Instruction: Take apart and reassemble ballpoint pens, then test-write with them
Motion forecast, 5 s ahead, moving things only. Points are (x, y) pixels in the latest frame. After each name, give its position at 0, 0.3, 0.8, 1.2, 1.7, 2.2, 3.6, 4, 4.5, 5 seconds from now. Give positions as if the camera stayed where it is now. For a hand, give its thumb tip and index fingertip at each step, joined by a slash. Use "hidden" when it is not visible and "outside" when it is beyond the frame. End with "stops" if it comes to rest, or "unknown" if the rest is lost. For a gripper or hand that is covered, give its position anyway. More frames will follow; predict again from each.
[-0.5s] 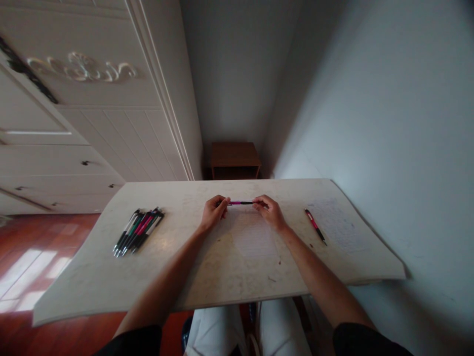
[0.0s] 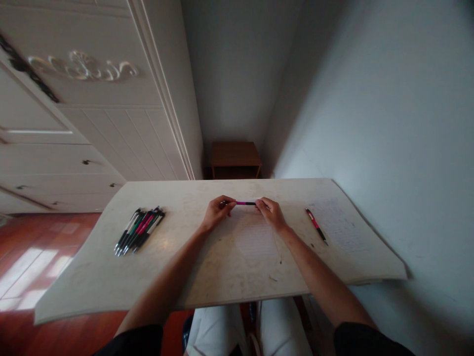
left hand: (236, 203)/(234, 204) (236, 202)/(232, 194) (235, 203)/(234, 199) (229, 195)/(232, 202) (233, 202)/(232, 200) (232, 201)/(231, 199) (227, 194)/(228, 200) (226, 193)/(227, 200) (224, 193)/(224, 208) (233, 200)/(230, 195)
right hand: (256, 202)/(256, 209) (258, 199)/(258, 209) (260, 199)/(260, 209) (261, 198)/(260, 208) (260, 199)/(262, 210) (262, 196)/(261, 211) (259, 200)/(256, 199) stops

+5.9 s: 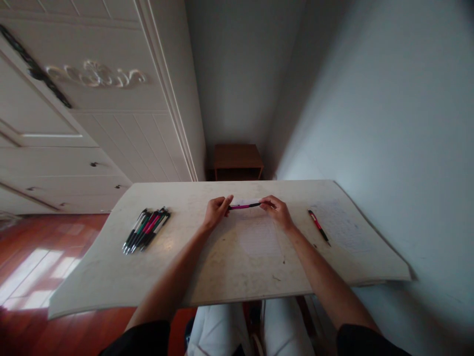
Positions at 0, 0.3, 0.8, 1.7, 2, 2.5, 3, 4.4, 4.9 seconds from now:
pink pen barrel: (238, 207) (241, 202) (242, 203) (233, 207) (233, 208) (231, 207) (225, 207) stops
black pen grip section: (254, 205) (257, 201) (256, 202) (260, 204) (263, 204) (263, 202) (263, 201) (260, 207) (263, 207)
left hand: (232, 196)/(227, 211) (237, 202)/(232, 202) (239, 205)/(236, 201) (232, 205)/(232, 202) (230, 205)/(232, 203) (230, 205)/(229, 202) (236, 208)/(236, 204) stops
right hand: (260, 204)/(260, 203) (263, 201)/(262, 202) (263, 201)/(262, 202) (266, 201)/(264, 202) (270, 200)/(267, 201) (270, 200)/(267, 200) (270, 200)/(268, 199) (265, 203)/(263, 204) (269, 203)/(267, 203)

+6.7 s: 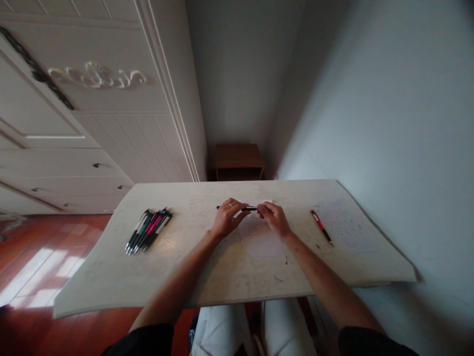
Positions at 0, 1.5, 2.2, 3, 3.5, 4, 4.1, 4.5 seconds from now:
left hand: (249, 213)/(250, 208) (248, 211)/(245, 216) (253, 216)/(250, 212) (251, 217)/(245, 225) (248, 212)/(242, 221) (249, 214)/(245, 217) stops
right hand: (258, 206)/(260, 215) (259, 211)/(257, 215) (263, 204)/(267, 218) (259, 207)/(263, 220) (263, 212)/(258, 199) (259, 210)/(258, 214) (258, 212)/(257, 210) (258, 210)/(258, 215)

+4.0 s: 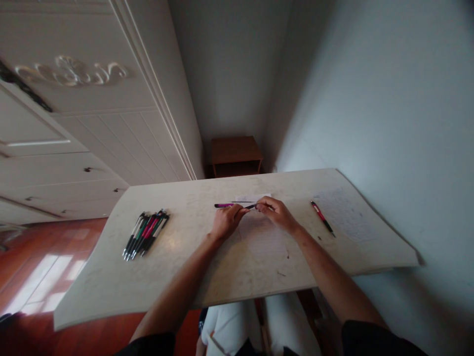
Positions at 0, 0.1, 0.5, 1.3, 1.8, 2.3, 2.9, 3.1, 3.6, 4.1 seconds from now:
black pen grip section: (250, 207) (249, 207) (250, 208) (248, 208) (241, 210) (239, 212) stops
left hand: (247, 210)/(243, 214) (248, 210)/(244, 213) (248, 211)/(244, 212) (247, 211)/(244, 211) (242, 212)/(240, 208) (239, 213)/(238, 208) (207, 201)/(212, 203) (207, 203)/(212, 205) (207, 211)/(210, 213) (207, 216)/(213, 217)
right hand: (257, 206)/(257, 210) (256, 208)/(255, 206) (256, 206)/(257, 211) (256, 208)/(256, 206) (266, 200)/(258, 201) (262, 202)/(258, 201) (274, 190)/(284, 204) (273, 193)/(283, 205) (279, 196)/(278, 206) (266, 212)/(263, 206)

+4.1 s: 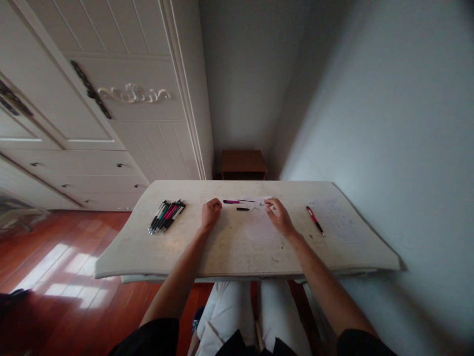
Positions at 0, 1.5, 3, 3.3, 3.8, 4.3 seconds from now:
left hand: (217, 208)/(221, 209) (242, 230)/(242, 215) (242, 201)/(243, 201) (236, 197)/(238, 198) (241, 203)/(245, 198) (236, 194)/(236, 195)
right hand: (266, 207)/(264, 203) (250, 209)/(249, 209) (262, 218)/(260, 220) (260, 211)/(260, 213) (244, 199)/(244, 194) (249, 199)/(245, 193)

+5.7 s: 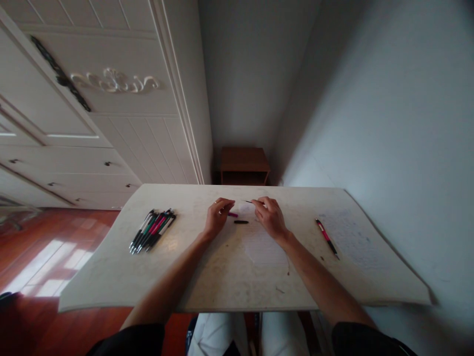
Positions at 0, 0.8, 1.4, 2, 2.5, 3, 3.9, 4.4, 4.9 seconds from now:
thin ink refill: (253, 203) (250, 207) (250, 206) (251, 207) (256, 203) (256, 202) (250, 206) (250, 206) (247, 210)
left hand: (233, 204)/(235, 204) (236, 207)/(236, 206) (236, 208)/(239, 209) (238, 211)/(239, 204) (233, 217)/(234, 213) (232, 206)/(228, 205) (234, 209)/(231, 207) (235, 210)/(232, 208) (237, 213)/(235, 211)

